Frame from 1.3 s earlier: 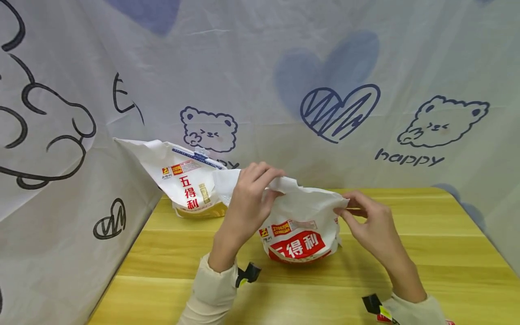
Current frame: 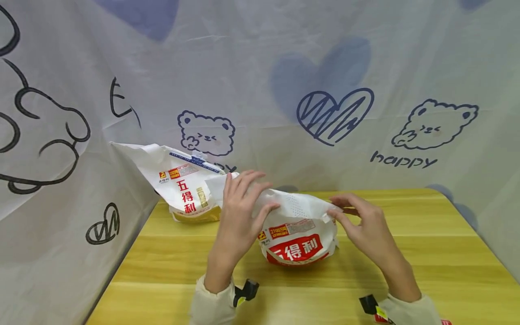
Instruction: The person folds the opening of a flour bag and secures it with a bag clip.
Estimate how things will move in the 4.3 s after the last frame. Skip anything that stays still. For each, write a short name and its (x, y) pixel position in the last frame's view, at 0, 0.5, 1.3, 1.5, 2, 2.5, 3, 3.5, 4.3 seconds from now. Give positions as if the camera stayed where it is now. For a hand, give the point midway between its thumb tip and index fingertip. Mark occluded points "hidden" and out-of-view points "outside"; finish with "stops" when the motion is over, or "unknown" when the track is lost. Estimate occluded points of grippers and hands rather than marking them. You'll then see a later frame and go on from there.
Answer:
red and white bag clip: (387, 320) (387, 320) (387, 320) (387, 320) (387, 320) (387, 320) (387, 320) (387, 320) (392, 309)
right hand: (324, 205) (325, 206) (327, 207) (331, 210) (347, 231) (355, 259) (365, 274) (376, 287) (388, 298)

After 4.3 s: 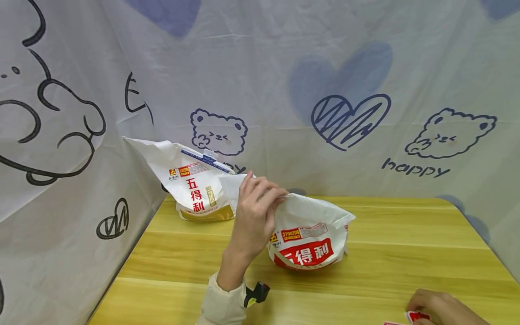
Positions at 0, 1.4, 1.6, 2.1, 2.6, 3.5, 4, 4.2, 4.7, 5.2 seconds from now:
red and white bag clip: (416, 320) (414, 317) (413, 315) (418, 310) (425, 305) (422, 296) (423, 286) (422, 281) (425, 274) (425, 257)
right hand: (399, 308) (403, 302) (404, 300) (408, 296) (411, 291) (409, 280) (411, 272) (409, 268) (409, 258) (411, 242)

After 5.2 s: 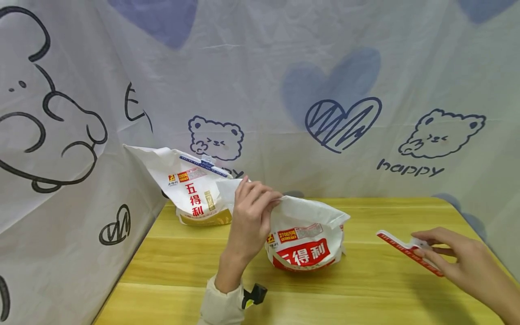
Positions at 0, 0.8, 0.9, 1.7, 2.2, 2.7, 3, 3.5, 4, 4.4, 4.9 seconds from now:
red and white bag clip: (411, 251) (420, 237) (421, 236) (417, 224) (414, 217) (417, 217) (419, 216) (416, 211) (411, 209) (402, 209) (393, 207)
right hand: (405, 241) (416, 227) (417, 226) (413, 215) (412, 207) (416, 208) (418, 207) (415, 204) (411, 201) (402, 201) (394, 200)

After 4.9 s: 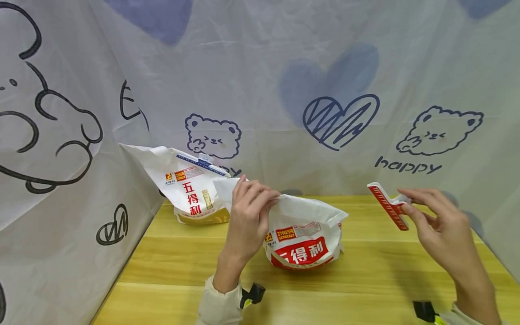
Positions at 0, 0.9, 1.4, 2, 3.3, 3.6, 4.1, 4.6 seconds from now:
red and white bag clip: (391, 205) (380, 204) (372, 200) (360, 194) (341, 189) (337, 188) (331, 191) (328, 196)
right hand: (392, 198) (382, 199) (375, 195) (364, 190) (342, 186) (339, 183) (331, 185) (331, 189)

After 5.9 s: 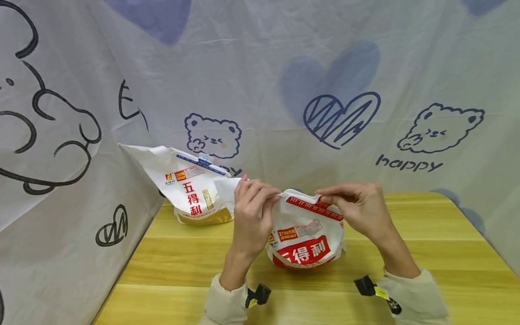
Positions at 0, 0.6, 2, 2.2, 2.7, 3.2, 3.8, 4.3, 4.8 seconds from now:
white flour bag with red label: (300, 229) (300, 228) (302, 226) (300, 225) (300, 225) (296, 225) (295, 225) (295, 223) (292, 210)
red and white bag clip: (315, 206) (313, 206) (315, 202) (314, 203) (314, 203) (314, 204) (313, 207) (312, 203) (309, 193)
left hand: (277, 193) (278, 192) (284, 202) (288, 209) (298, 245) (295, 256) (293, 252) (293, 246) (288, 236)
right hand: (317, 195) (314, 199) (331, 202) (335, 211) (329, 237) (321, 252) (318, 251) (317, 247) (312, 236)

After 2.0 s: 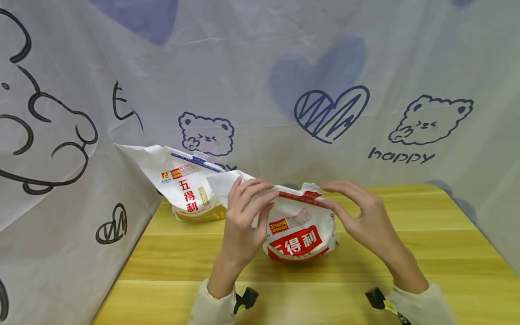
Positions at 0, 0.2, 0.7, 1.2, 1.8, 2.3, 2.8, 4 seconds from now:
white flour bag with red label: (291, 219) (289, 219) (289, 219) (287, 219) (286, 219) (286, 217) (284, 205) (279, 182)
red and white bag clip: (305, 196) (304, 197) (304, 197) (305, 198) (305, 201) (304, 197) (301, 188) (295, 164)
left hand: (273, 197) (276, 204) (289, 238) (287, 249) (285, 245) (285, 240) (281, 230) (278, 203)
right hand: (320, 196) (325, 204) (319, 230) (312, 244) (310, 244) (309, 240) (304, 229) (298, 202)

